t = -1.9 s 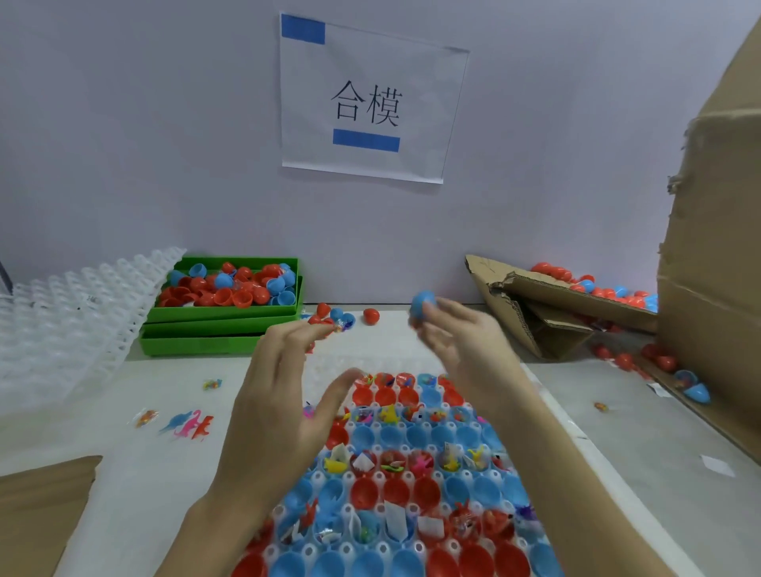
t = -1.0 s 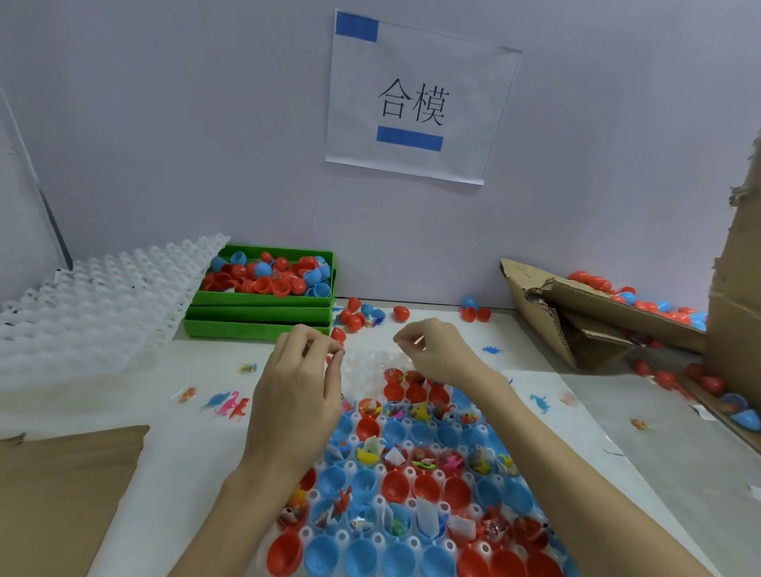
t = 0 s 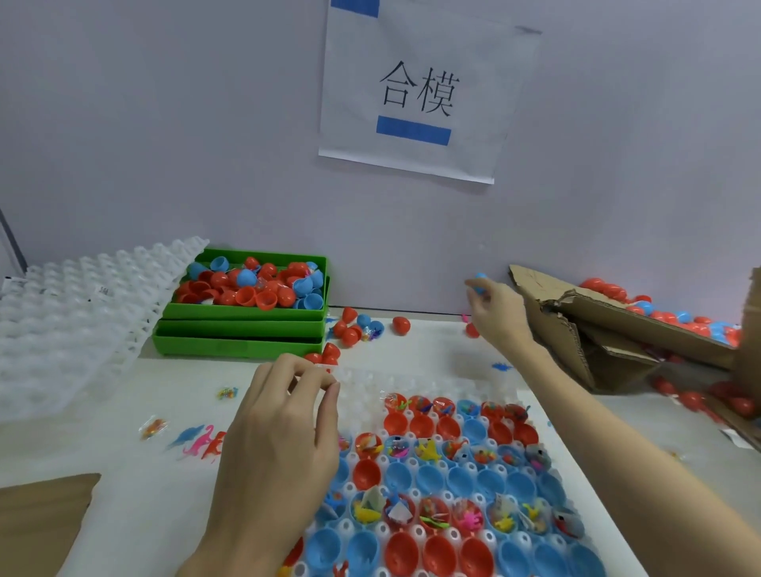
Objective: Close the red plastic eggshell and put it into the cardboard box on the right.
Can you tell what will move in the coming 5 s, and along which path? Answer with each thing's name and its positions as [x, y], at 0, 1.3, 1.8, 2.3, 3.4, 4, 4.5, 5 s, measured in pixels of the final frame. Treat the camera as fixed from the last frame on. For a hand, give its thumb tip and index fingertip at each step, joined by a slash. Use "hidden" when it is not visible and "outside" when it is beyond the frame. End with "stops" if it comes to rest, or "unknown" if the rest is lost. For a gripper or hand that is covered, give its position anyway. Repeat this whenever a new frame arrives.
red plastic eggshell with green toy: [395, 414] [407, 387] [391, 414] [352, 400] [401, 397] stops
red plastic eggshell with yellow toy: hidden hidden hidden hidden [310, 452] [310, 452] [306, 436] [360, 429]
left hand: [330, 403]/[330, 397] [385, 419]/[376, 380] [405, 433]/[404, 396] [375, 406]/[353, 397] [294, 400]/[299, 399] [311, 420]/[313, 418] [299, 406]/[304, 406] [343, 403]/[345, 406]
right hand: [473, 291]/[469, 282] [414, 366]/[418, 370] [450, 405]/[417, 409] [525, 390]/[498, 385] [420, 368]/[394, 344] [499, 373]/[471, 372] [505, 379]/[480, 381] [358, 469]/[373, 426]

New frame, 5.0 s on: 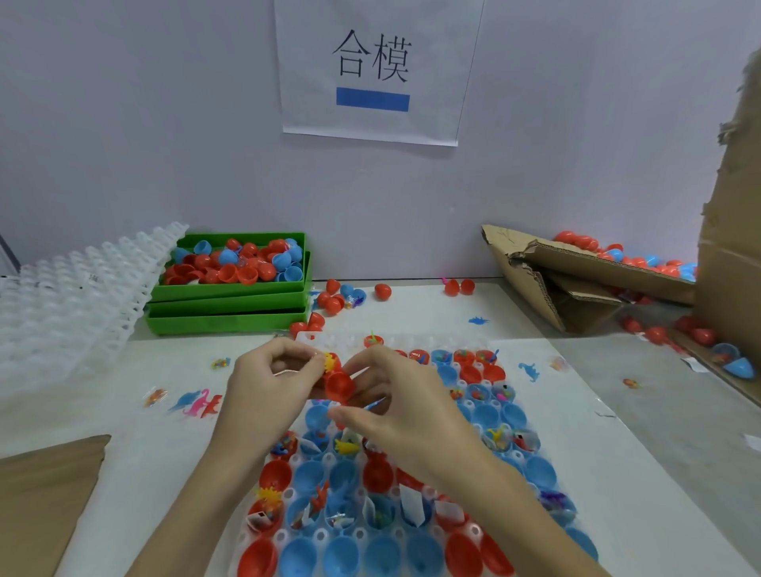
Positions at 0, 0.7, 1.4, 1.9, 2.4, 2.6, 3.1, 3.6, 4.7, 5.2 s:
red plastic eggshell with yellow toy: [335, 377] [374, 351] [366, 343] [361, 341] [361, 335] [362, 337] [368, 345] [363, 348] [351, 330] [344, 329]
left hand: [318, 356]/[320, 358] [365, 357]/[363, 341] [365, 358]/[361, 332] [360, 355]/[357, 329] [355, 352]/[356, 315] [359, 360]/[354, 313] [365, 365]/[358, 317] [365, 370]/[357, 314] [362, 343]/[358, 297] [363, 346]/[338, 289]
right hand: [330, 406]/[343, 370] [373, 353]/[366, 339] [372, 351]/[368, 330] [365, 351]/[361, 331] [365, 347]/[361, 326] [367, 347]/[363, 328] [371, 358]/[366, 338] [357, 352]/[358, 348] [364, 333]/[329, 330] [365, 325]/[328, 322]

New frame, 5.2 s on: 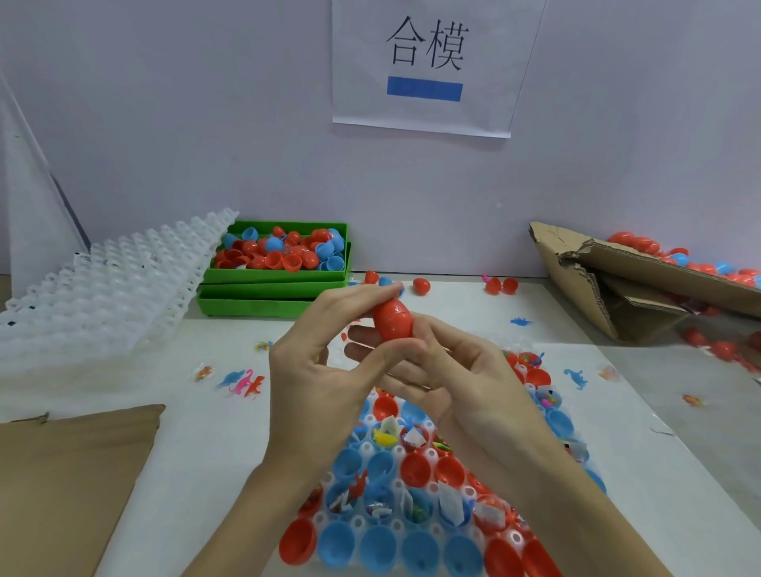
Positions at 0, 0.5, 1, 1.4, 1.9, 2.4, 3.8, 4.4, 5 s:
red plastic eggshell with yellow toy: [392, 320] [398, 321] [395, 329] [400, 325] [411, 334] [402, 331] [408, 333] [409, 338] [404, 335]
left hand: [412, 338]/[390, 279] [410, 327]/[410, 294] [417, 337]/[400, 301] [423, 346]/[400, 278] [426, 351]/[413, 308] [410, 346]/[403, 298] [422, 353]/[415, 302] [427, 358]/[423, 310] [421, 341]/[415, 304]
right hand: [416, 317]/[377, 311] [416, 323]/[373, 321] [404, 334]/[369, 335] [408, 320]/[361, 327] [411, 333]/[370, 338] [404, 329]/[374, 331] [422, 325]/[379, 346] [421, 336]/[376, 338] [413, 328]/[365, 344]

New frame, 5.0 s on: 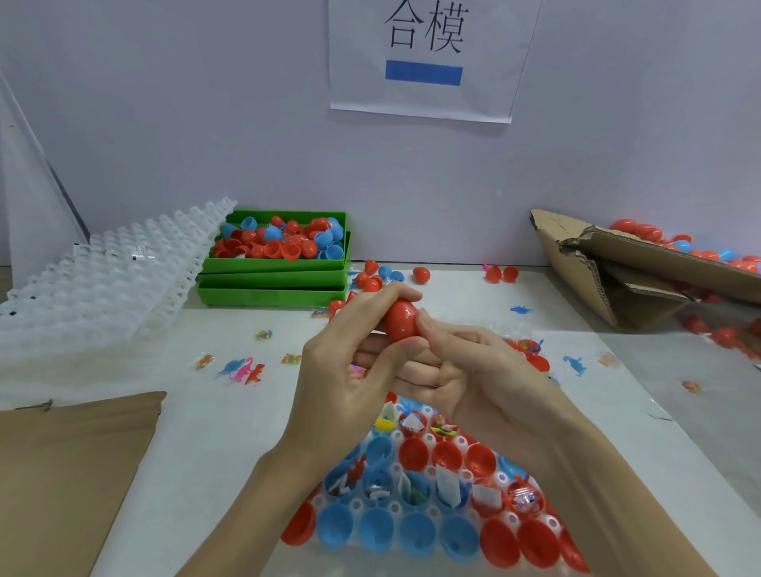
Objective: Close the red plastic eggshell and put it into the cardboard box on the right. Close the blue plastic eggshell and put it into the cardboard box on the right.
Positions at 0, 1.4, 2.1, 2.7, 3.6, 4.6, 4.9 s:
red plastic eggshell with yellow toy: [401, 320] [407, 308] [583, 185] hidden hidden hidden hidden
blue plastic eggshell with pink toy: hidden hidden [356, 384] [356, 384] [357, 384] [401, 346] [409, 331]
left hand: [418, 325]/[412, 290] [406, 319]/[408, 279] [302, 301]/[328, 313] [343, 363]/[365, 369] [348, 365]/[365, 374] [377, 352]/[385, 337] [392, 346]/[392, 310]
right hand: [409, 313]/[362, 329] [413, 313]/[397, 303] [583, 177]/[560, 183] [484, 307]/[458, 306] [459, 330]/[433, 337] [389, 369]/[402, 336] [410, 353]/[409, 329]

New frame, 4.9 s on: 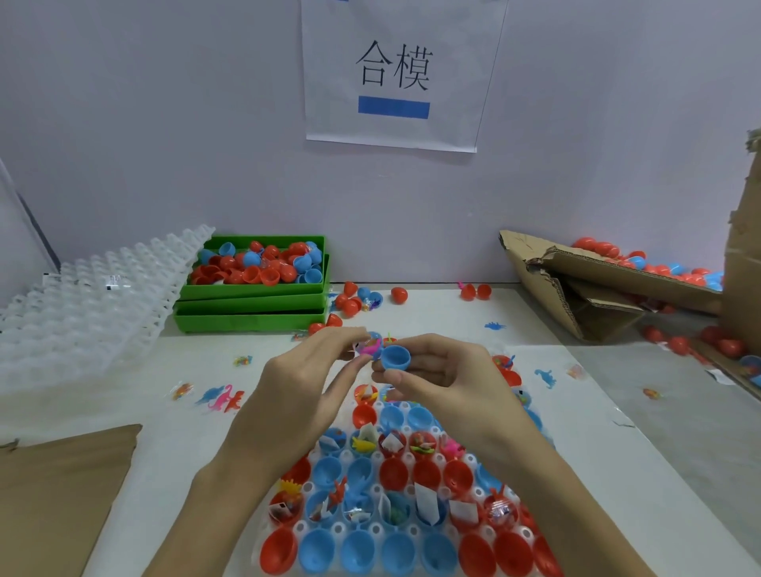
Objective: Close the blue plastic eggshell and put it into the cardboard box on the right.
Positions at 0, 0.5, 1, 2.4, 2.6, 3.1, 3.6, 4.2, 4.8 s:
blue plastic eggshell with pink toy: [385, 353] [391, 343] [395, 341] [385, 333] [376, 343] [386, 350] [395, 343] [394, 338] [400, 340]
left hand: [370, 369]/[368, 334] [371, 352]/[376, 340] [374, 354]/[380, 331] [399, 363]/[382, 298] [384, 358]/[376, 310] [386, 362]/[393, 320] [372, 337]/[397, 314] [376, 335]/[389, 304] [376, 335]/[398, 315]
right hand: [386, 374]/[385, 351] [396, 354]/[390, 324] [390, 358]/[396, 325] [398, 341]/[392, 318] [387, 348]/[375, 334] [393, 341]/[352, 339] [374, 363]/[394, 331] [377, 358]/[390, 301] [382, 358]/[395, 316]

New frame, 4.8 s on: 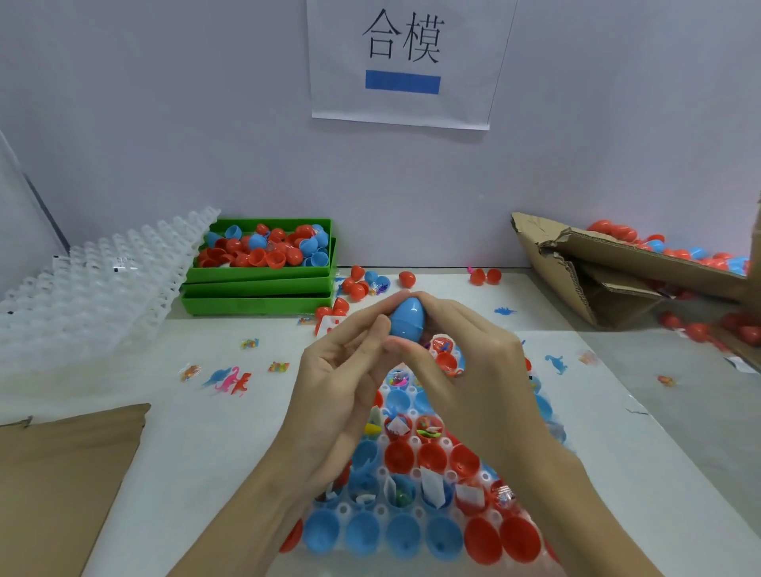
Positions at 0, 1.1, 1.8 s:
blue plastic eggshell with pink toy: [407, 321] [400, 336] hidden
left hand: [382, 316]/[405, 296] [376, 314]/[403, 328] [300, 289]/[348, 323]
right hand: [388, 340]/[402, 297] [386, 350]/[392, 312] [518, 203]/[496, 194]

